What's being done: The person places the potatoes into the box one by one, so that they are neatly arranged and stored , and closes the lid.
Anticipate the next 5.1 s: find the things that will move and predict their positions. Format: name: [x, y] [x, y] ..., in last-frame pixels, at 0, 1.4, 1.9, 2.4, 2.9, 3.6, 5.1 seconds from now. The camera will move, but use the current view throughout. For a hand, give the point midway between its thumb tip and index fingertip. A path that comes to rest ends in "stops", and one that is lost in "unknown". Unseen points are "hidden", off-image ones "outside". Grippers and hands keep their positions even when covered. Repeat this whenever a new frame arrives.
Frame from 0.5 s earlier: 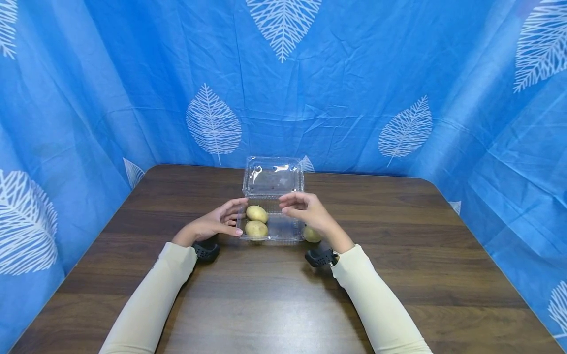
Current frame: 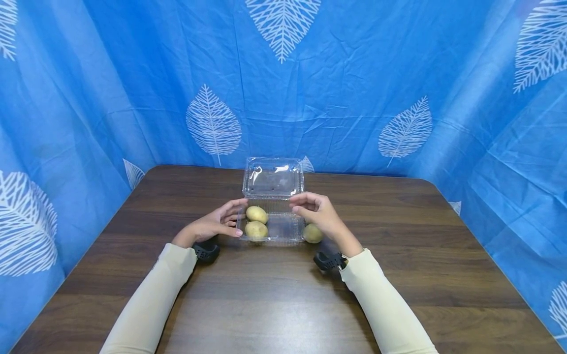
right hand: [294, 206] [319, 207] [318, 212] [318, 215] [319, 214] [323, 207] [312, 207]

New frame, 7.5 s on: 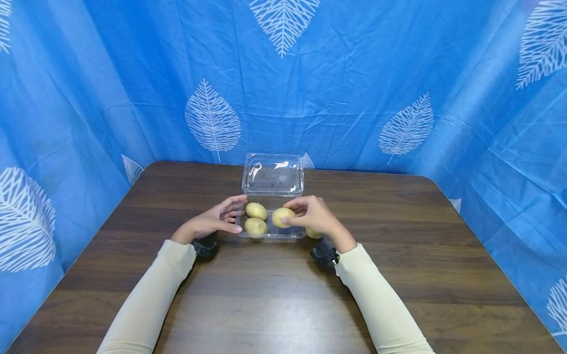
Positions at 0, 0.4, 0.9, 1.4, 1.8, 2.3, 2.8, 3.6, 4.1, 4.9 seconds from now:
yellow potato: [283, 217] [280, 223] stops
right hand: [285, 216] [281, 222] [279, 226] [278, 227] [278, 226] [279, 226] [282, 224] [295, 214] [307, 211] [314, 216]

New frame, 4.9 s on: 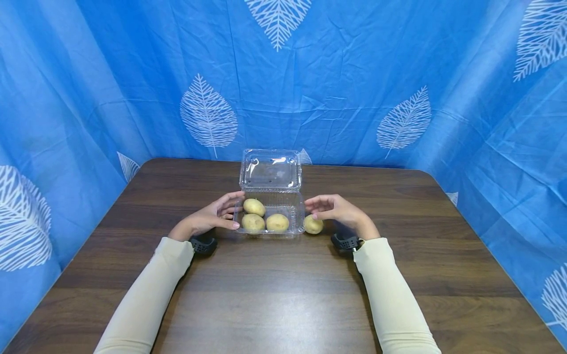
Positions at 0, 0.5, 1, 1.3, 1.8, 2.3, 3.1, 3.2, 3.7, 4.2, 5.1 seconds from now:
yellow potato: [313, 224] [313, 224] [312, 224] [313, 224] [314, 224] [314, 215] [316, 201] [315, 201] [309, 200] [303, 199] [293, 198]
right hand: [312, 212] [314, 218] [315, 222] [315, 224] [316, 224] [319, 215] [320, 200] [319, 200] [313, 199] [307, 199] [297, 197]

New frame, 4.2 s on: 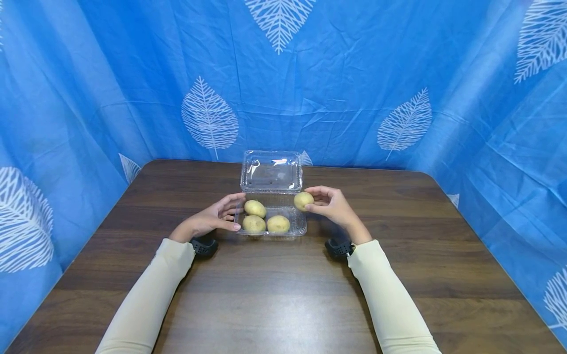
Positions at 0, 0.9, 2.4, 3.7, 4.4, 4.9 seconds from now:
yellow potato: [304, 201] [294, 199] [284, 202] [277, 209] stops
right hand: [308, 201] [298, 199] [286, 201] [279, 207] stops

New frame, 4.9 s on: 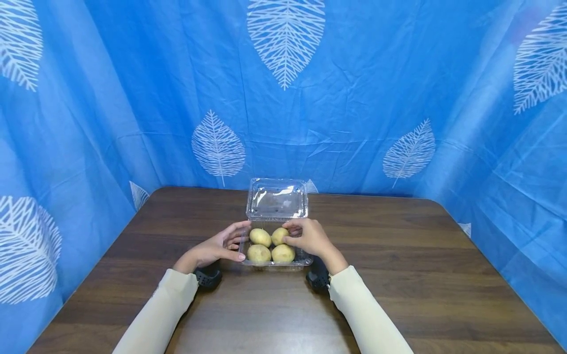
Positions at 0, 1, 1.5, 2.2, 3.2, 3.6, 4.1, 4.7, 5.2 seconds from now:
right hand: [284, 235] [285, 233] [291, 226] [304, 214] [309, 214] [308, 215] [309, 215] [311, 221] [311, 224]

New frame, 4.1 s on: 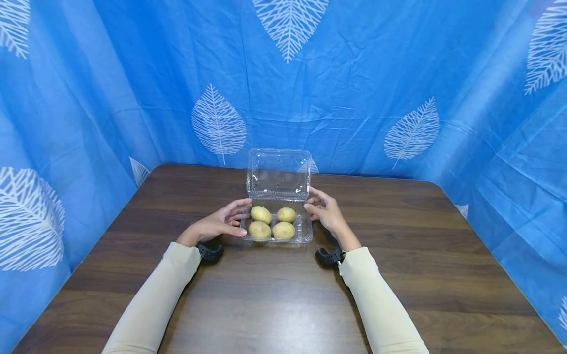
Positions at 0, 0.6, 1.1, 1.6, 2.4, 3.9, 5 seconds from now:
clear plastic box with hinged lid: [277, 200] [278, 200] [278, 202] [278, 205] [278, 216] stops
left hand: [251, 216] [251, 216] [250, 214] [246, 205] [248, 210] [247, 209] [248, 217]
right hand: [309, 196] [311, 203] [311, 205] [310, 206] [312, 208] [313, 210] [311, 221]

